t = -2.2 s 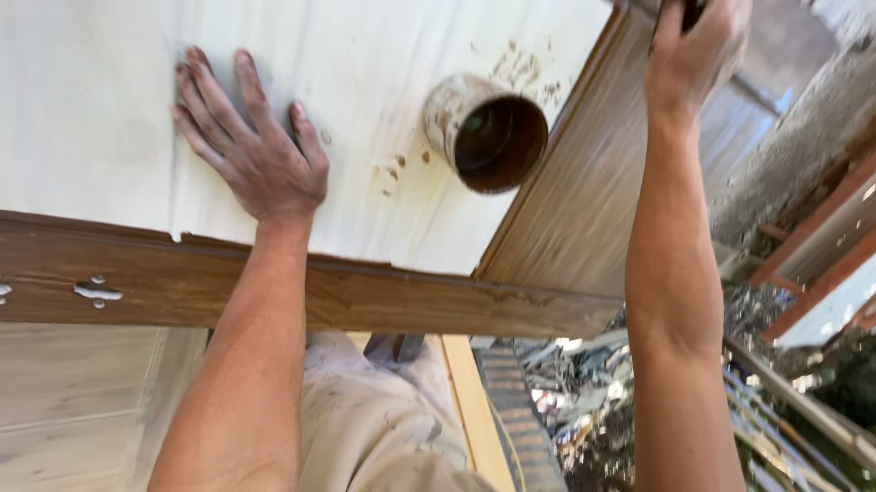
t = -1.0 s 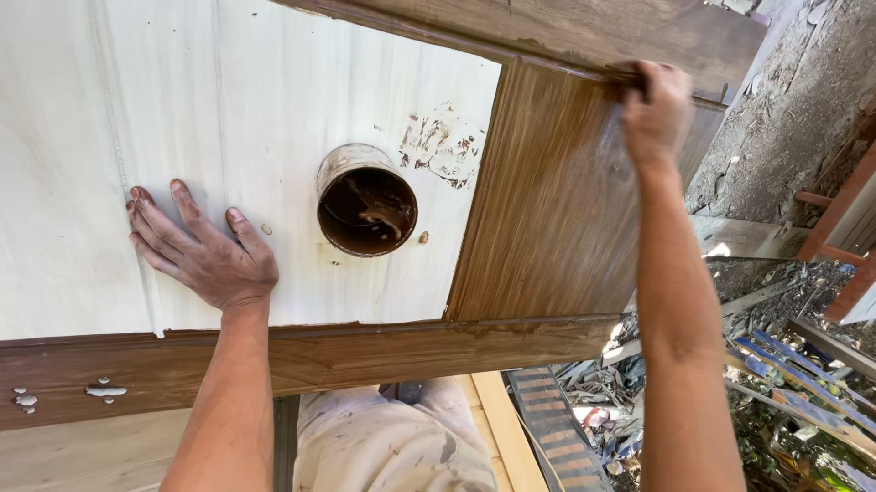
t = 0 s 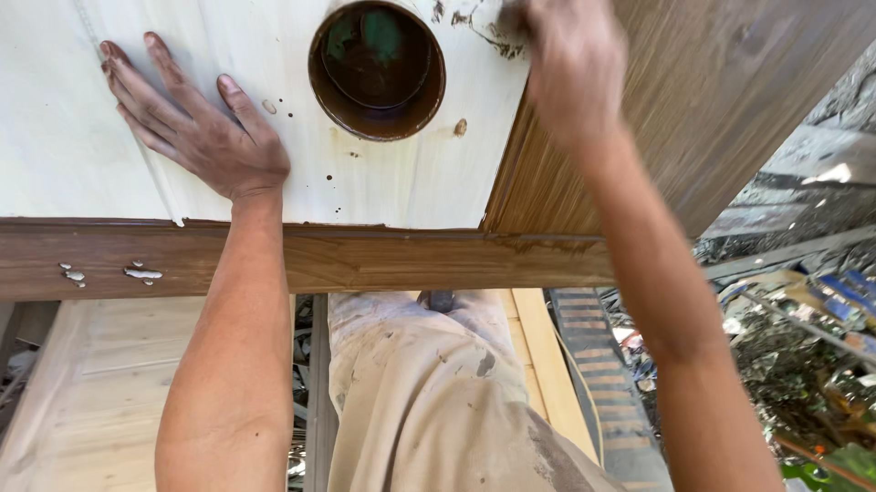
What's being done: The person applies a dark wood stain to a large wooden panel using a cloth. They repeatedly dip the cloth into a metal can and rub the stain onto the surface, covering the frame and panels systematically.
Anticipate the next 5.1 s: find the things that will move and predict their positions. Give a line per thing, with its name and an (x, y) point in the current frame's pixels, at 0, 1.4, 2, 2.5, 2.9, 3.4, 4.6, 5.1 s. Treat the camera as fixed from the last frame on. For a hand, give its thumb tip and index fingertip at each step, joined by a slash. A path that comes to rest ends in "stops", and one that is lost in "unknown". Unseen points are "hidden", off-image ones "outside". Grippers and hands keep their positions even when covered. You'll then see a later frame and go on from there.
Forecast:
metal stain can: (376, 68) (376, 68) (376, 68) (358, 99) (204, 191) (116, 355) outside outside
stain-soaked cloth: hidden (349, 232) (526, 238) (499, 216) (476, 197) (237, 302) (312, 214) (202, 215)
left hand: (220, 85)/(147, 38) (204, 66)/(129, 14) (383, 123)/(263, 40) (406, 99)/(285, 40) (296, 183)/(131, 128) (217, 297)/(110, 241) (80, 175)/outside unknown

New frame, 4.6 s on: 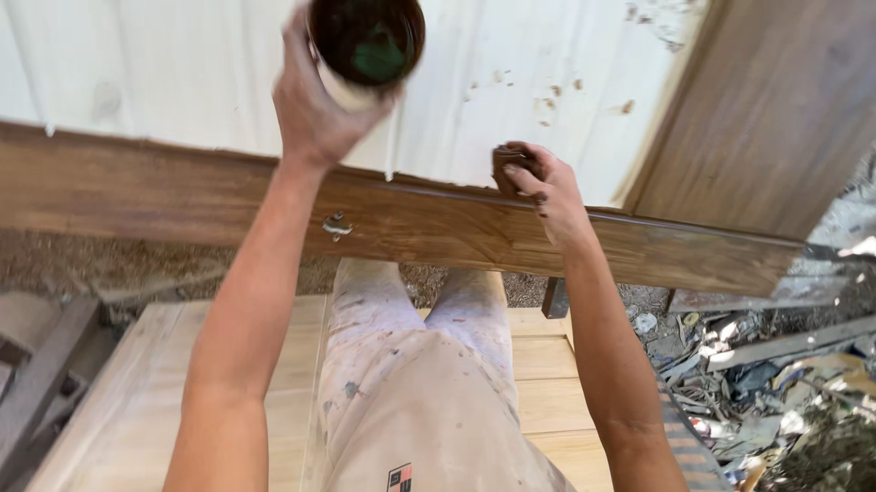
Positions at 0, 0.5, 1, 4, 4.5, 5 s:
metal stain can: (364, 48) outside outside stops
stain-soaked cloth: (513, 168) (422, 165) (415, 158) (405, 177) (405, 171) (405, 186)
right hand: (509, 164)/(504, 150) (429, 155)/(418, 146) (417, 154)/(427, 143) (402, 186)/(409, 170) (403, 196)/(397, 171) (400, 203)/(396, 180)

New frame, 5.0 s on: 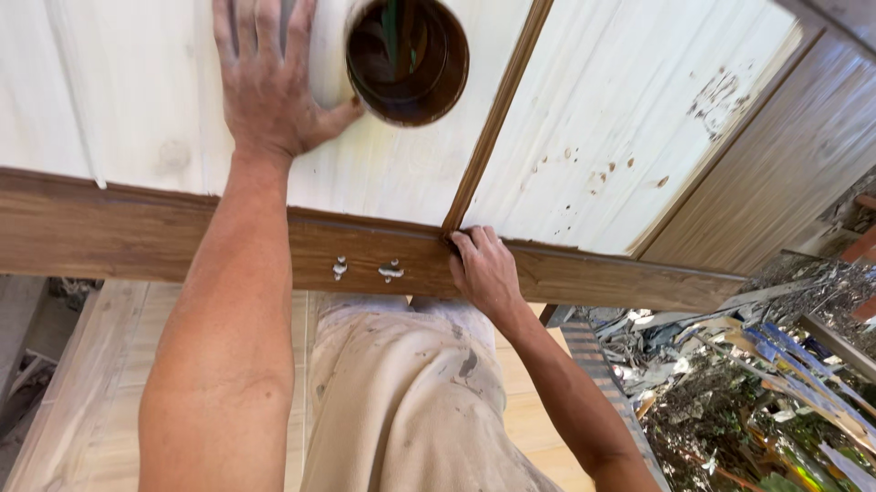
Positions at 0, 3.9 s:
stain-soaked cloth: (461, 239) (510, 86)
left hand: (365, 100)/outside (379, 82)/outside
right hand: (456, 255)/(454, 233) (506, 115)/(509, 97)

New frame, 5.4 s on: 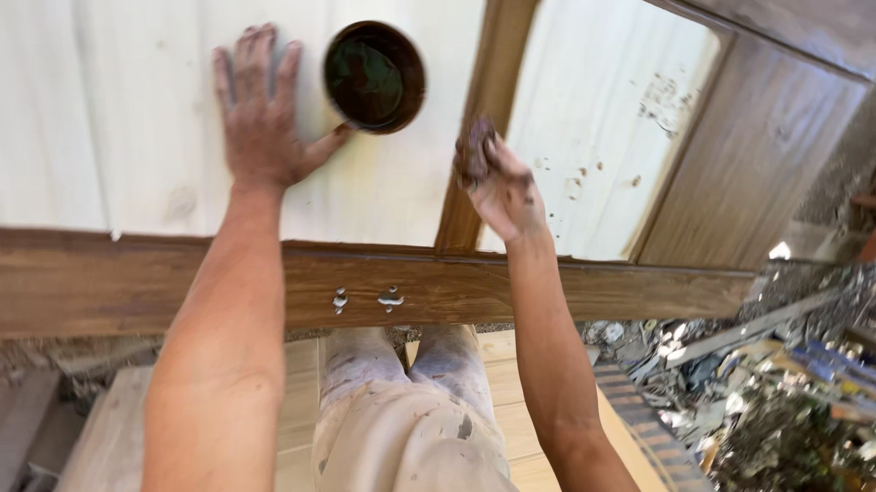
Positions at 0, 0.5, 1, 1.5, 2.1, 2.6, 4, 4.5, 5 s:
stain-soaked cloth: (475, 153) (561, 155) outside (539, 235) (569, 93) hidden (560, 78) (521, 196) hidden
left hand: (352, 128)/(290, 45) (346, 129)/(287, 45) (332, 128)/(273, 51) unknown
right hand: (494, 146)/(476, 130) (577, 155)/(566, 146) outside (549, 228)/(548, 223) (590, 90)/(583, 84) (606, 12)/(595, 9) (576, 83)/(572, 87) (532, 192)/(527, 190) (588, 31)/(579, 23)

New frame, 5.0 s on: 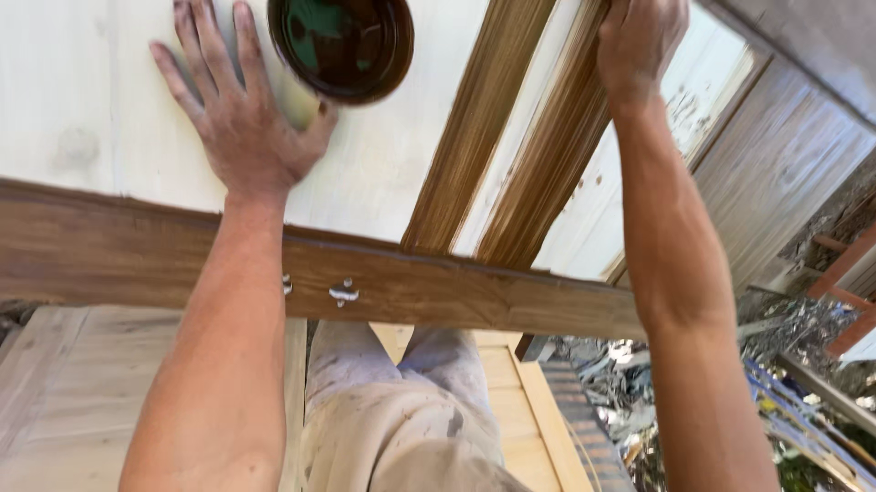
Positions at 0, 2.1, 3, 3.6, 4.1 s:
stain-soaked cloth: hidden (551, 56) (516, 117) (494, 155) (543, 52)
left hand: (338, 89)/outside (341, 90)/(245, 9) (345, 85)/outside (343, 87)/outside (343, 89)/(258, 8)
right hand: (616, 20)/(607, 9) (572, 68)/(561, 62) (599, 19)/(589, 4) (522, 145)/(508, 141) (572, 70)/(558, 66)

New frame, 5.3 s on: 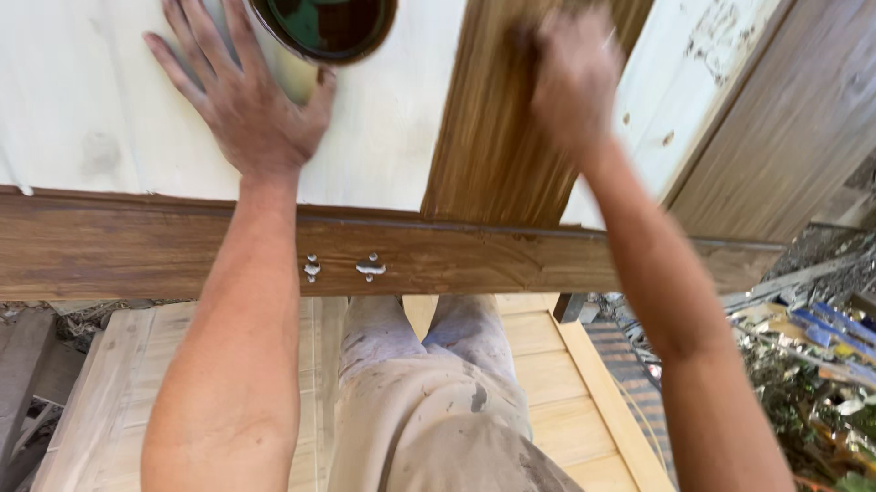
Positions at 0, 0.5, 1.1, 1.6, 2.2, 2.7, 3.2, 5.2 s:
stain-soaked cloth: (528, 36) (522, 61) (522, 121) (568, 12) (552, 160) (628, 22) (635, 50) hidden
left hand: (326, 67)/outside (323, 65)/outside (327, 62)/outside (322, 55)/outside (318, 52)/outside (322, 55)/outside (320, 57)/outside (305, 67)/(221, 28)
right hand: (562, 35)/(547, 11) (560, 46)/(540, 46) (553, 118)/(536, 104) (605, 16)/(587, 16) (581, 160)/(567, 144) (667, 18)/(654, 12) (664, 54)/(652, 43) outside

